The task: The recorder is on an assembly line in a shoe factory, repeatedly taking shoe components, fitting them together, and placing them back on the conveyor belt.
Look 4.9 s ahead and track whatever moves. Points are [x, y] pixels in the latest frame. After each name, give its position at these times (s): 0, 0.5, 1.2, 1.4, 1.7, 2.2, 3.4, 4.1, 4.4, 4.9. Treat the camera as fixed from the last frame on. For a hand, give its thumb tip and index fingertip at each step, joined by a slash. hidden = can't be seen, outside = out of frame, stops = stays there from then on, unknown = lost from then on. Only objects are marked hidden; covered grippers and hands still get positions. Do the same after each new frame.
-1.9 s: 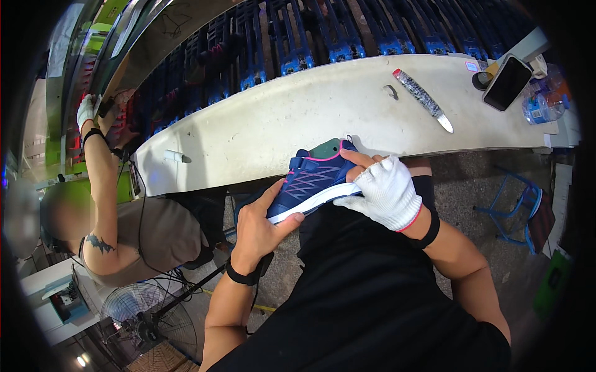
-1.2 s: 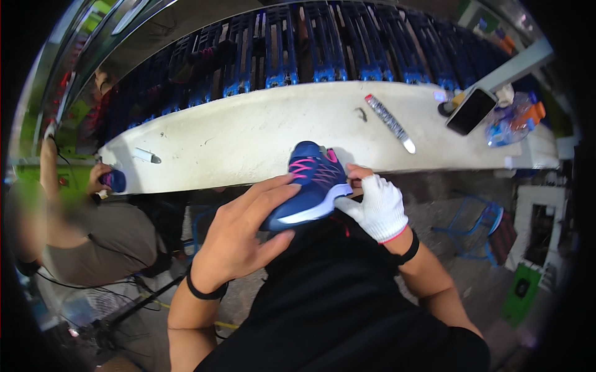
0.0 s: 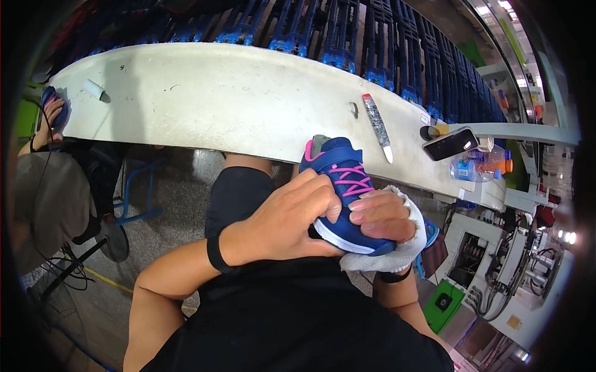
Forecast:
navy sneaker with pink laces: [345, 195] [304, 188] [302, 100] [340, 107] [388, 141] [316, 175] [238, 180] [370, 201] [361, 193] [387, 175]
navy sneaker upper with pink laces: outside outside outside outside outside outside outside outside outside [296, 33]
left hand: [334, 249]/[330, 212] [270, 192]/[285, 143] [281, 127]/[284, 61] [320, 125]/[322, 64] [354, 153]/[374, 102] [303, 237]/[375, 147] [240, 236]/[246, 179] [286, 65]/[304, 22] [217, 4]/outside [252, 27]/[274, 2]
right hand: [335, 266]/[366, 230] [390, 155]/[368, 132] [390, 93]/[356, 47] [392, 91]/[366, 49] [429, 113]/[393, 77] [314, 186]/[344, 161] [263, 206]/[261, 129] [367, 268]/[417, 197] [378, 253]/[414, 194] [407, 216]/[431, 187]

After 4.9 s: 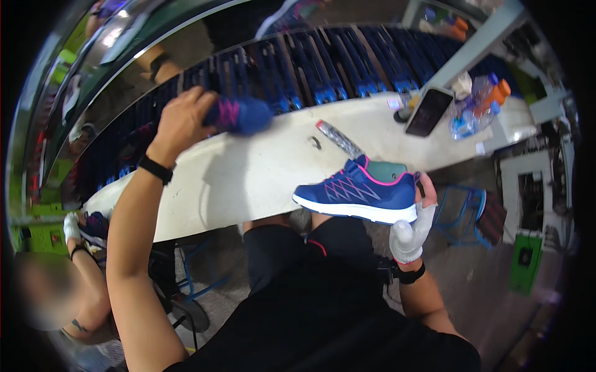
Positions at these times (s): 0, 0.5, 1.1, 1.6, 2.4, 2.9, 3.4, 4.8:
navy sneaker upper with pink laces: [237, 115] [270, 184] [269, 164] [313, 189] [299, 200] [307, 205] [303, 210] [254, 225]
white shoe sole: hidden [155, 18] [155, 18] [154, 21] [344, 235] [302, 252] [295, 253] [261, 247]
left hand: [208, 128]/[209, 100] [289, 240]/[293, 208] [291, 208]/[300, 191] [322, 219]/[308, 192] [288, 242]/[275, 230] [306, 260]/[281, 249] [296, 260]/[266, 255] [250, 254]/[216, 227]

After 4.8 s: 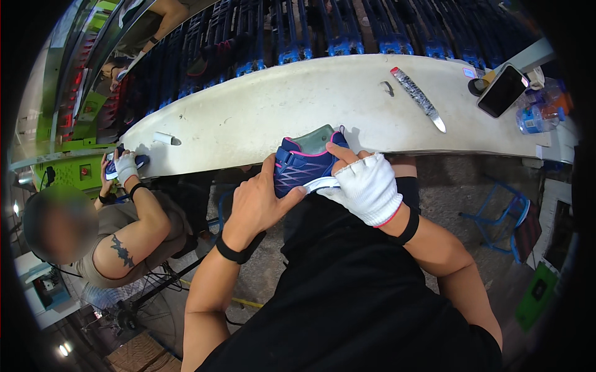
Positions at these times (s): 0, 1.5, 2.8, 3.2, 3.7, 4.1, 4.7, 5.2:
navy sneaker upper with pink laces: [309, 163] [367, 170] [315, 123] [298, 114] [390, 121] [380, 159] [278, 168] [269, 183]
white shoe sole: [319, 185] [379, 213] [343, 112] [342, 97] [416, 106] [399, 179] [274, 212] [269, 222]
left hand: [301, 192]/[268, 156] [373, 217]/[356, 194] [317, 163]/[310, 93] [304, 144]/[289, 85] [369, 145]/[366, 82] [340, 180]/[375, 116] [285, 226]/[263, 158] [276, 234]/[251, 190]
right hand: [328, 187]/[339, 170] [380, 236]/[406, 196] [325, 157]/[329, 61] [369, 87]/[349, 40] [438, 65]/[385, 40] [383, 183]/[405, 111] [311, 199]/[321, 196] [295, 220]/[297, 137]

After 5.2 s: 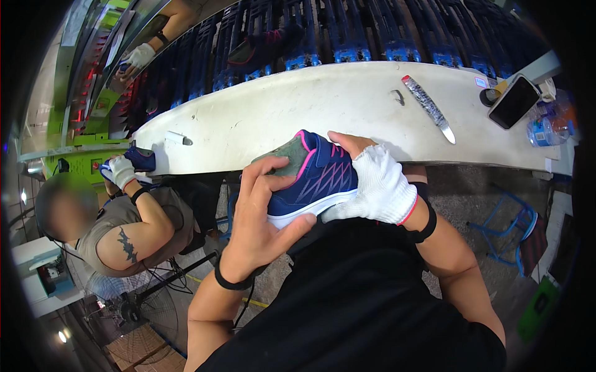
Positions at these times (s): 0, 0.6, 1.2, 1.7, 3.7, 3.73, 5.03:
navy sneaker upper with pink laces: [307, 174] [307, 180] [312, 181] [315, 180] [521, 117] [540, 113] hidden
white shoe sole: [312, 208] [318, 205] [327, 206] [324, 205] [499, 143] [519, 133] hidden
navy sneaker upper with pink laces: [261, 46] [261, 46] [261, 46] [261, 46] [343, 138] [348, 145] [344, 172]
left hand: [312, 223]/[292, 179] [296, 214]/[277, 189] [303, 218]/[285, 192] [303, 215]/[281, 186] [351, 166]/[329, 108] [352, 167]/[328, 112] [348, 193]/[361, 172]
right hand: [328, 212]/[335, 133] [339, 161]/[341, 146] [346, 209]/[353, 162] [351, 200]/[353, 192] [543, 211]/[573, 188] unknown

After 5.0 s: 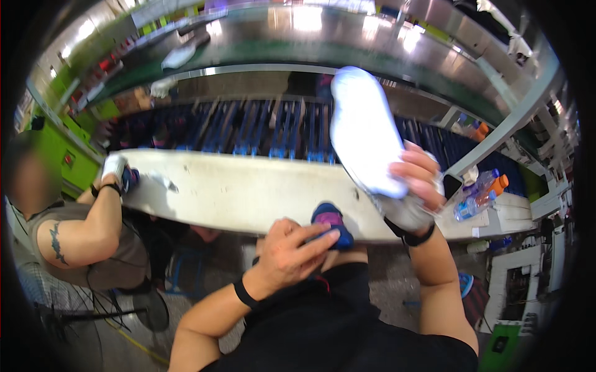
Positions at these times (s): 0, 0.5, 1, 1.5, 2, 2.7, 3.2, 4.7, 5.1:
navy sneaker upper with pink laces: [331, 226] [334, 225] [333, 226] [325, 224] [297, 228] [276, 237] [336, 233] [293, 217] [292, 197]
white shoe sole: [367, 132] [340, 257] [338, 252] [325, 247] [299, 249] [276, 254] [334, 255] [318, 215] [329, 191]
left hand: [318, 251]/[334, 232] [328, 265]/[315, 254] [334, 273]/[311, 259] [313, 263]/[290, 256] [298, 274]/[286, 219] [263, 272]/[244, 237] [328, 273]/[323, 246] [300, 245]/[297, 198] [298, 219]/[293, 172]
right hand: [371, 172]/[392, 164] [352, 278]/[355, 257] [336, 276]/[357, 260] [316, 265]/[334, 245] [304, 266]/[315, 253] [296, 259]/[306, 244] [336, 292]/[367, 230] [320, 247]/[326, 181] [360, 179]/[349, 155]

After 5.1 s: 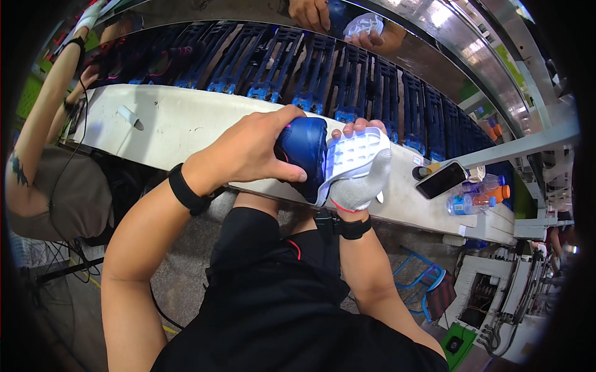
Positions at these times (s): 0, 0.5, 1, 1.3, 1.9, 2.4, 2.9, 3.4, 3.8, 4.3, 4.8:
navy sneaker upper with pink laces: [303, 153] [340, 156] [377, 180] [351, 164] [334, 153] [294, 207] [265, 200] [262, 201] [263, 210] [309, 205] [358, 218]
white shoe sole: [354, 156] [365, 153] [391, 180] [367, 173] [368, 141] [286, 243] [251, 234] [262, 235] [256, 252] [299, 246] [346, 245]
left hand: [300, 179]/[303, 124] [331, 178]/[335, 128] [355, 193]/[366, 153] [350, 169]/[356, 126] [338, 156]/[340, 106] [276, 258]/[312, 199] [242, 247]/[266, 193] [248, 244]/[270, 210] [248, 255]/[272, 225] [287, 257]/[277, 179] [263, 177]/[264, 153]
right hand: [382, 149]/[370, 119] [389, 149]/[365, 113] [406, 167]/[392, 147] [393, 139]/[391, 117] [341, 167]/[354, 153] [302, 228]/[318, 211] [272, 230]/[284, 217] [273, 238]/[290, 212] [273, 235]/[286, 183] [309, 268]/[351, 205] [367, 272]/[412, 214]

